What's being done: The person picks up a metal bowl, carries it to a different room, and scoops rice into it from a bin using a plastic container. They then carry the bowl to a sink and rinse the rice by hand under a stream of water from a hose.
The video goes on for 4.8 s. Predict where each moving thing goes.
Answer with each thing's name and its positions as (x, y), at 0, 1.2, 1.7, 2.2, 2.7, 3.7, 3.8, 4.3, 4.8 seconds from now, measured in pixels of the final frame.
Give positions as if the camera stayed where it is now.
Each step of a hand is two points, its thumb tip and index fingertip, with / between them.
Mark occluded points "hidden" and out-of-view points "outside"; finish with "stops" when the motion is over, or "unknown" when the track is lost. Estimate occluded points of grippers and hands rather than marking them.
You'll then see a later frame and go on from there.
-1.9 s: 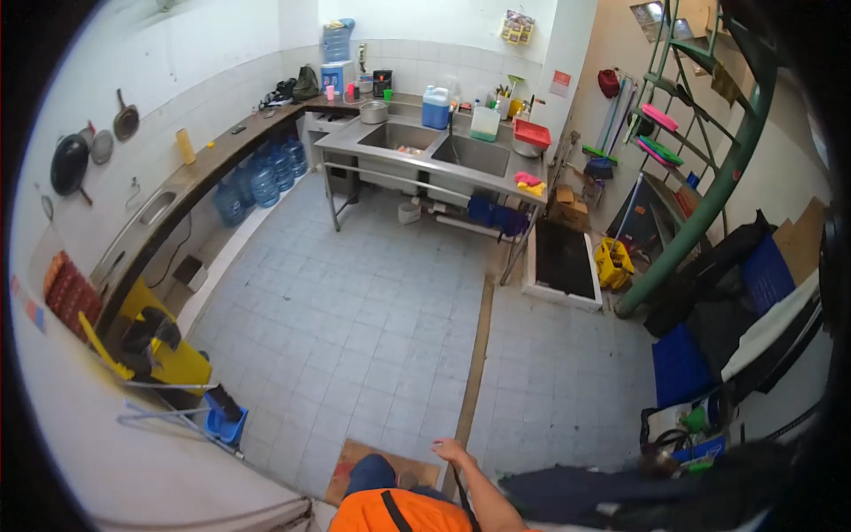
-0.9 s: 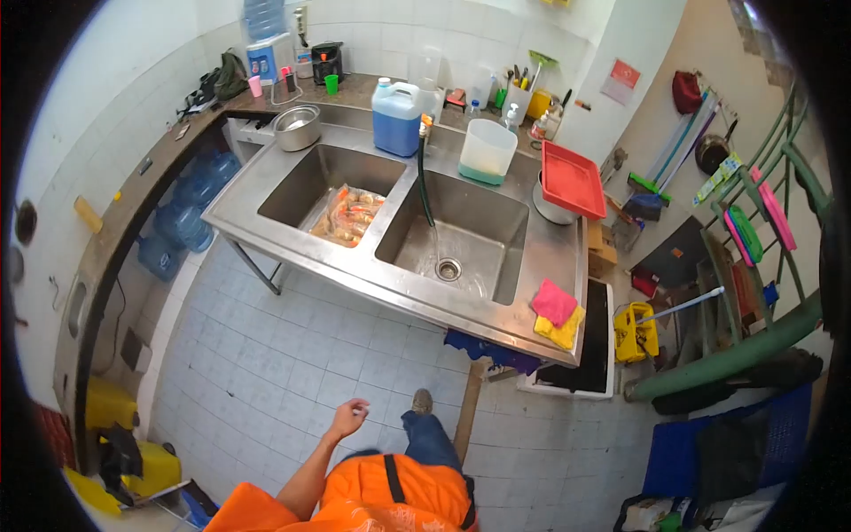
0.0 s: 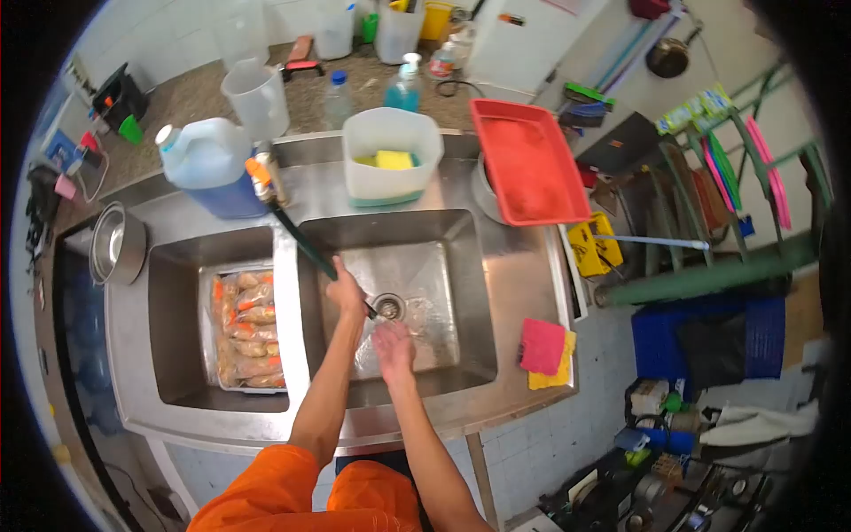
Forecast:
large steel bowl: hidden hidden hidden (630, 486) (605, 487) (621, 452) (620, 451) (652, 483) (678, 507)
dark green tap hose: (314, 255) hidden hidden hidden hidden hidden hidden hidden outside
left hand: (337, 255)/(350, 279) (451, 374)/(429, 342) (624, 459)/(625, 446) (608, 470)/(608, 465) (593, 487)/(589, 485) (597, 439)/(594, 437) (596, 437)/(593, 436) (607, 482)/(606, 482) (609, 502)/(608, 496)
right hand: (400, 324)/(393, 320) (469, 343)/(461, 340) (629, 481)/(623, 470) (578, 515)/(572, 510) (603, 498)/(596, 497) (584, 492)/(582, 492) (582, 493)/(581, 489) (634, 497)/(630, 494) outside/(653, 523)

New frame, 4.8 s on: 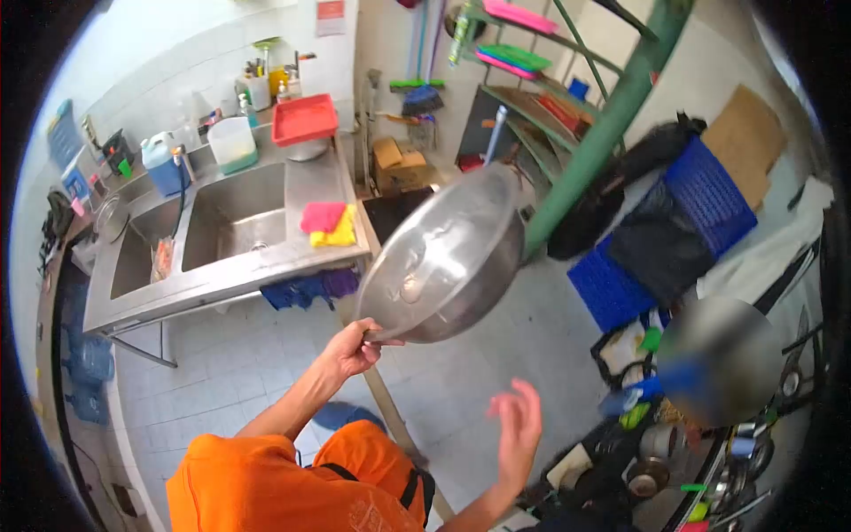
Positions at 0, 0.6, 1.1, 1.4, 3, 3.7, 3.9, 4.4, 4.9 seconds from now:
large steel bowl: (441, 259) (222, 147) outside outside hidden hidden hidden hidden hidden
left hand: (378, 327)/(386, 327) (216, 227)/(228, 224) unknown
right hand: (504, 402)/(515, 384) (361, 467)/(371, 461) unknown

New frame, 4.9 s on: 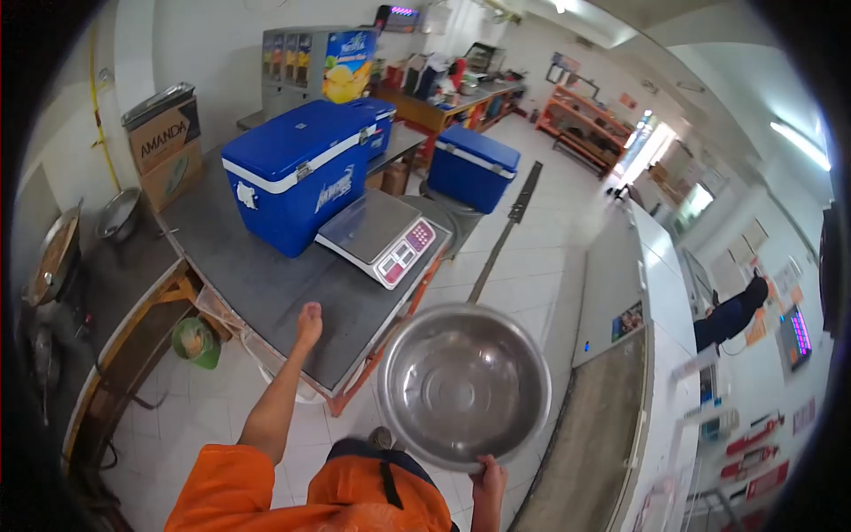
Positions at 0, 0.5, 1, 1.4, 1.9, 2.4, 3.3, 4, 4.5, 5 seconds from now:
large steel bowl: (464, 387) (434, 226) (392, 216) stops
digital scale with pink keypad: (376, 237) (336, 238) (422, 299) (419, 260) stops
round grey bin lid: (439, 217) (439, 217) (439, 217) (439, 217) (439, 217) (439, 217) (436, 175) (487, 145) (485, 147) (468, 144)
left hand: (316, 300)/(312, 299) (333, 257)/(341, 254) (369, 278)/(366, 274) (458, 244)/(451, 242) (458, 231)/(448, 232) (503, 330)/(499, 338) (531, 307)/(531, 315) (512, 315)/(511, 322) (481, 236)/(479, 237) (443, 210)/(439, 212)
right hand: (481, 458)/(484, 455) (480, 262)/(480, 266) (449, 214)/(447, 224) (482, 206)/(478, 216) (516, 260)/(517, 265) (460, 232)/(461, 236) (452, 159)/(450, 158) (526, 149)/(519, 151) (517, 165)/(511, 170) (454, 226)/(453, 226)

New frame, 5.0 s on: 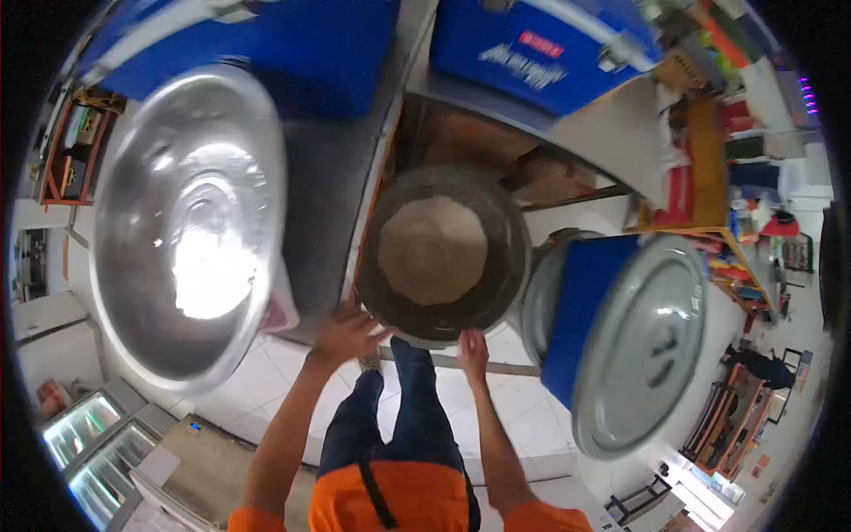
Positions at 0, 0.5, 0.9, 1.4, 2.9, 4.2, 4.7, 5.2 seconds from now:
translucent plastic container: (423, 253) (415, 264) (413, 264) (455, 232) (437, 283) (141, 391) (85, 361) (140, 306)
left hand: (390, 329)/(378, 322) (380, 344)/(363, 318) (379, 344)/(361, 317) (375, 349)/(359, 327) (378, 318)/(366, 313) (135, 434)/(134, 313) (81, 364)/(131, 301) (114, 507)/(103, 301)
right hand: (464, 334)/(468, 330) (409, 266)/(418, 254) (412, 279)/(400, 251) (455, 255)/(441, 242) (455, 295)/(461, 271) (113, 411)/(124, 303) unknown

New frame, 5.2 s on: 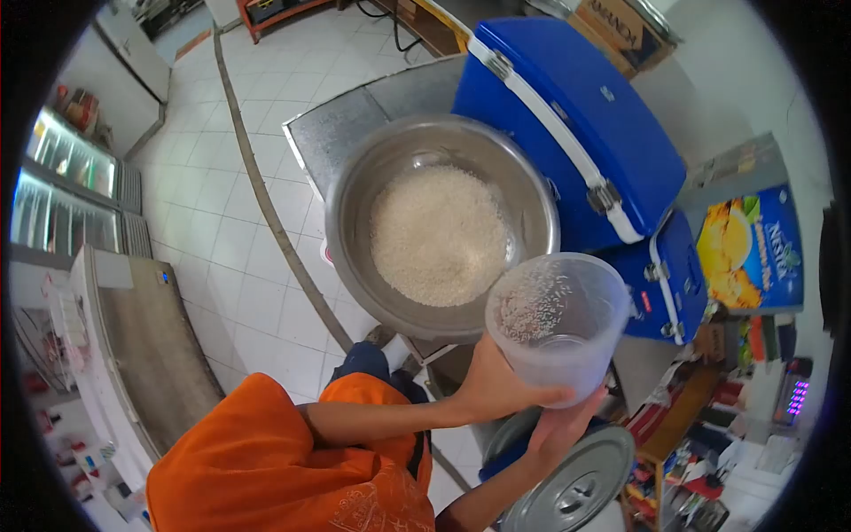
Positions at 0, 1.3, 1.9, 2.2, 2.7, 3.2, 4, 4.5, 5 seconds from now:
translucent plastic container: (557, 326) (465, 340) (455, 341) (472, 354) (521, 401) (564, 382) (484, 243) (462, 187) (568, 402)
left hand: (570, 390)/(531, 297) (484, 340)/(484, 341) (462, 343)/(458, 343) (484, 372)/(484, 371) (513, 434)/(521, 428) (583, 441)/(584, 432) (422, 254)/(442, 264) (391, 207)/(410, 216) (552, 421)/(550, 411)
right hand: (607, 395)/(596, 359) (475, 338)/(484, 331) (471, 333)/(463, 338) (493, 359)/(483, 354) (512, 423)/(502, 406) (594, 427)/(575, 391) (489, 243)/(583, 225) (566, 305)/(576, 297) (578, 446)/(571, 421)

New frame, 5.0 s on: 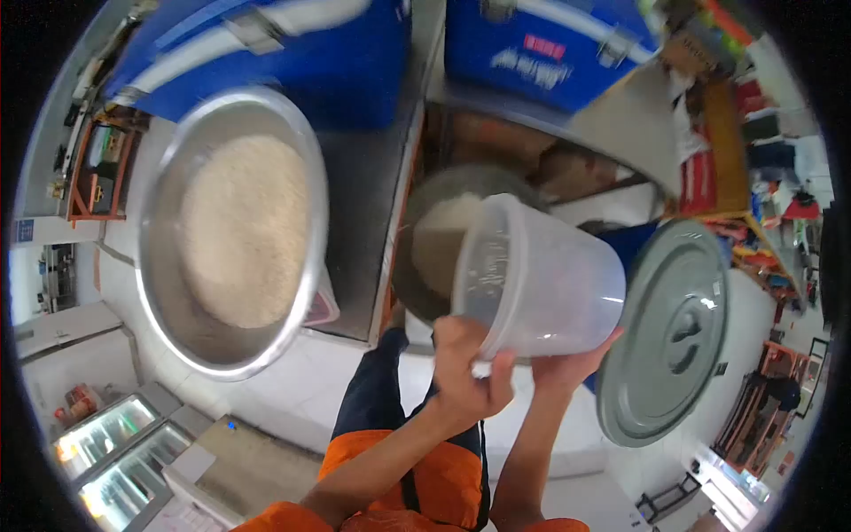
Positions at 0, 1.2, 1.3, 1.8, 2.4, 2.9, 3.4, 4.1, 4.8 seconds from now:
translucent plastic container: (536, 279) (433, 252) (435, 259) (461, 280) (498, 297) (538, 267) (139, 293) (124, 267) (428, 201)
left hand: (503, 347)/(488, 335) (432, 254)/(432, 255) (433, 263)/(433, 264) (490, 285)/(484, 277) (514, 349)/(517, 337) (588, 348)/(575, 308) (87, 288)/(109, 258) (132, 291)/(138, 284) (467, 396)/(439, 372)
right hand: (614, 322)/(582, 285) (432, 231)/(444, 222) (431, 240)/(440, 232) (472, 280)/(481, 268) (513, 353)/(509, 338) (585, 384)/(565, 335) (94, 348)/(166, 210) (63, 334)/(42, 306) (516, 302)/(472, 251)

